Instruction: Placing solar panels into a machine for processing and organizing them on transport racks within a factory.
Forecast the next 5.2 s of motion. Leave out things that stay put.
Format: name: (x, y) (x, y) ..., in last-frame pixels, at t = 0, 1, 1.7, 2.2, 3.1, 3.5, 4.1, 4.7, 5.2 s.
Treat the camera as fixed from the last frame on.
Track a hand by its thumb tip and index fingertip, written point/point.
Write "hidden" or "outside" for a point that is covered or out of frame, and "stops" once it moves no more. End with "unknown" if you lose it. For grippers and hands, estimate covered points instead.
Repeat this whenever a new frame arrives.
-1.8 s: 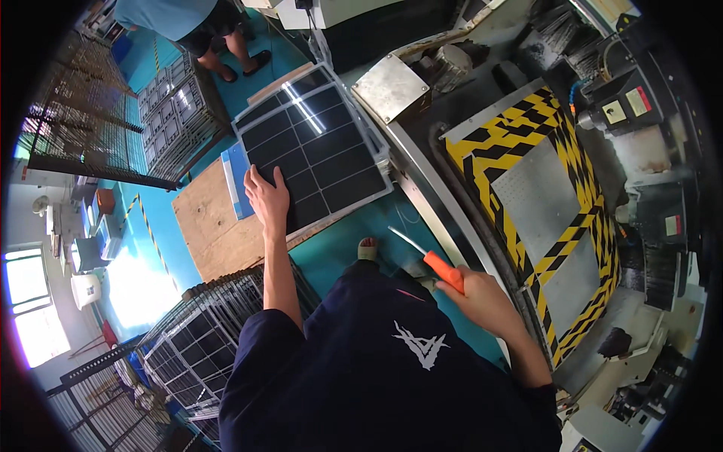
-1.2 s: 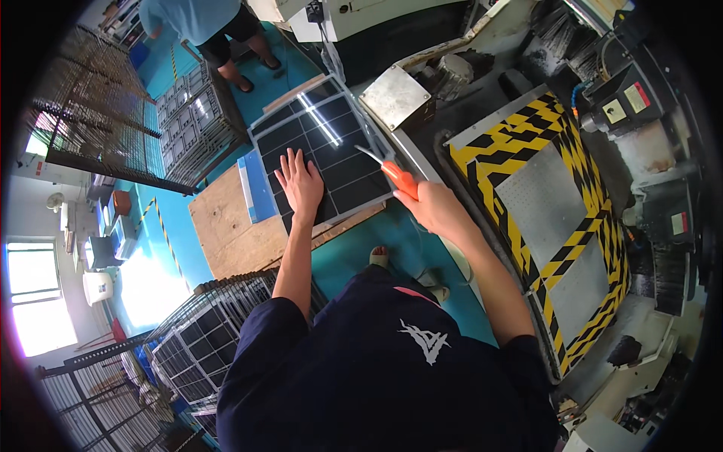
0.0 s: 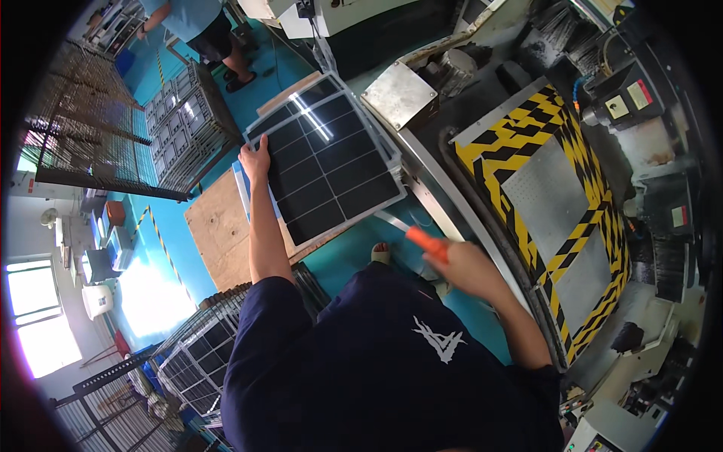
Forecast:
orange air blow gun: (427, 242) (450, 246) (452, 260) (495, 266) (560, 389) stops
black ten-cell solar panel: (322, 162) (312, 166) (315, 166) (318, 170) (538, 230) (565, 273) (576, 278) (586, 281) (586, 281)
black ten-cell solar panel: hidden hidden hidden hidden (545, 133) (564, 186) (503, 176) (519, 184) (555, 193)
left hand: (265, 136)/(246, 145) (234, 144)/(241, 138) (277, 203)/(274, 222) (264, 202)/(269, 197) (505, 225)/(504, 203) (548, 199)/(545, 208) (483, 167)/(480, 171) (493, 156)/(490, 167) (534, 161)/(528, 149)
right hand: (426, 254)/(441, 250) (449, 254)/(456, 254) (451, 271)/(464, 276) (488, 288)/(489, 283) (563, 317)/(569, 305) (576, 319)/(576, 314) (595, 308)/(592, 304) (596, 287)/(598, 286) (567, 237)/(573, 235)

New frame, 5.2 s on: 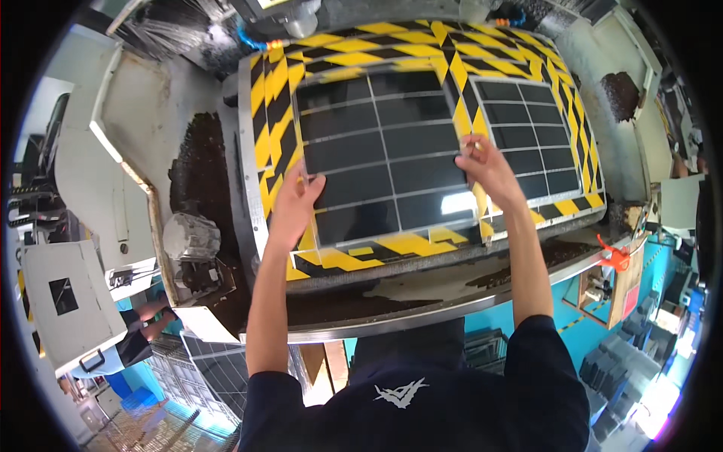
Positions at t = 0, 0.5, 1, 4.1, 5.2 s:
black ten-cell solar panel: (385, 153) (386, 147) (392, 168) (406, 187) (386, 157)
left hand: (322, 178)/(310, 164) (323, 200)/(321, 168) (327, 226)/(334, 187) (322, 258)/(327, 228) (325, 222)/(329, 184)
right hand: (458, 160)/(461, 143) (457, 160)/(459, 139) (459, 176)/(468, 143) (479, 165)/(499, 134) (450, 187)/(462, 129)

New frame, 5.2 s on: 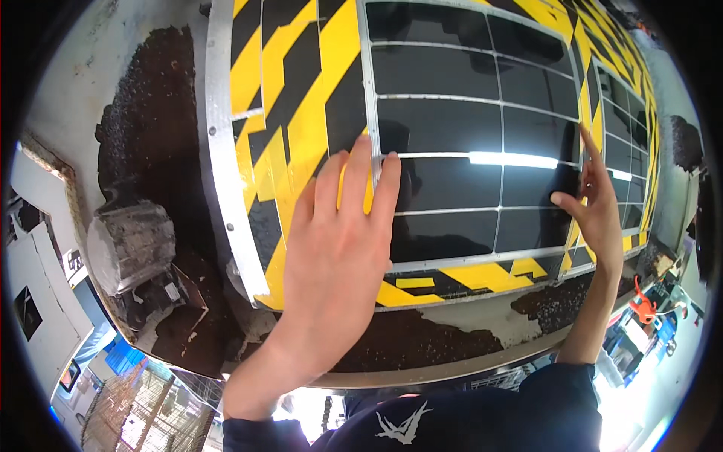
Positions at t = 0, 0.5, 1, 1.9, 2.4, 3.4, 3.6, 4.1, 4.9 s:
left hand: (365, 231)/(387, 165) (373, 253)/(384, 162) (361, 228)/(382, 171) (373, 254)/(381, 162) (369, 251)/(380, 170) (361, 247)/(372, 151) (342, 246)/(373, 152) (340, 249)/(378, 145) (360, 224)/(374, 149)
right hand: (552, 201)/(588, 128) (552, 208)/(578, 133) (550, 211)/(575, 135) (552, 211)/(578, 136) (564, 213)/(594, 141) (565, 201)/(580, 150) (566, 204)/(579, 156) (578, 213)/(589, 170) (573, 202)/(575, 157)

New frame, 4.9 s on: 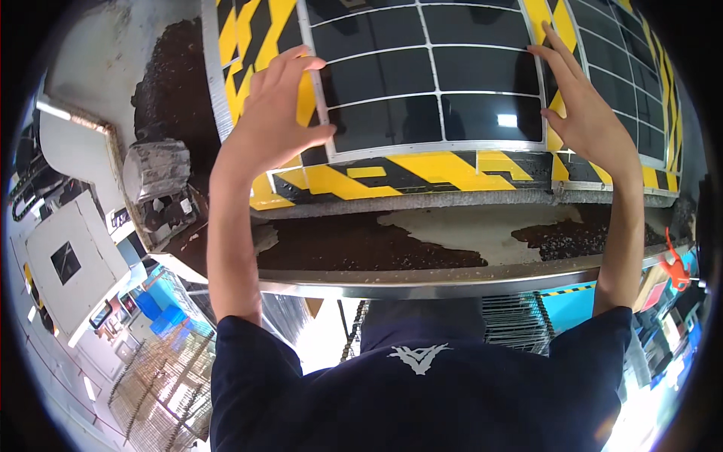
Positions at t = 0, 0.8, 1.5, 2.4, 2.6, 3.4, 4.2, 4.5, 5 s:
black ten-cell solar panel: (621, 73) (621, 73) (621, 73) (614, 66) (614, 67) (606, 61) (607, 68) (615, 88) (619, 96)
black ten-cell solar panel: (427, 43) (422, 22) stops
left hand: (320, 127)/(319, 65) (293, 79)/(286, 62) (342, 88)/(347, 77) (608, 142)/(597, 131) (607, 142)/(596, 132) (608, 135)/(591, 125) (573, 115)/(578, 60) (572, 117)/(586, 63) (617, 143)/(634, 93)
right hand: (555, 101)/(533, 44) (594, 239)/(591, 237) (590, 222)/(588, 217) (650, 124)/(657, 113) (651, 119)/(656, 114) (646, 103)/(652, 110) (647, 105)/(651, 95) (653, 112)/(658, 96) (653, 112)/(659, 91)

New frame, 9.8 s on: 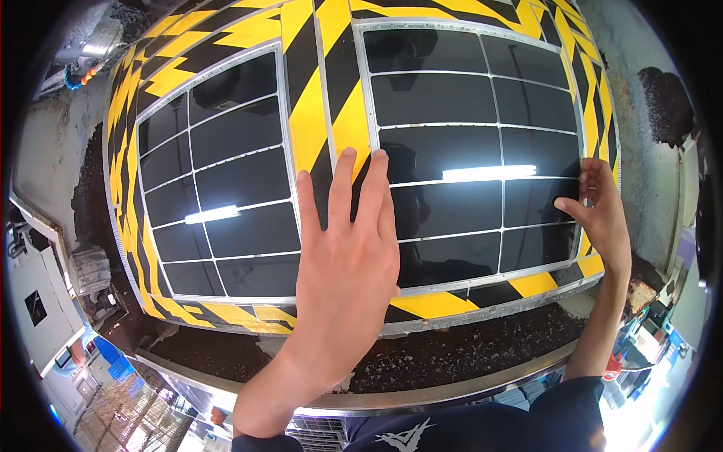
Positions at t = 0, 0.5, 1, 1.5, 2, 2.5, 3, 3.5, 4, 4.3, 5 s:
black ten-cell solar panel: (488, 150) (488, 151) (490, 149) (503, 148) (494, 153) (481, 164) (489, 153) (497, 153) (474, 142) (471, 134) (466, 138)
left hand: (369, 244)/(375, 200) (375, 242)/(383, 186) (385, 273)/(384, 175) (391, 263)/(390, 174) (386, 266)/(385, 177) (383, 254)/(389, 182) (386, 295)/(388, 171) (345, 274)/(384, 169) (356, 274)/(378, 170) (359, 272)/(366, 166) (352, 271)/(365, 167)
right hand: (560, 202)/(579, 167) (558, 204)/(579, 166) (560, 204)/(581, 166) (567, 207)/(582, 169) (563, 204)/(580, 168) (563, 195)/(580, 175) (575, 220)/(590, 149) (561, 195)/(568, 161) (582, 405)/(592, 374) (660, 344)/(663, 323) (623, 319)/(636, 316)

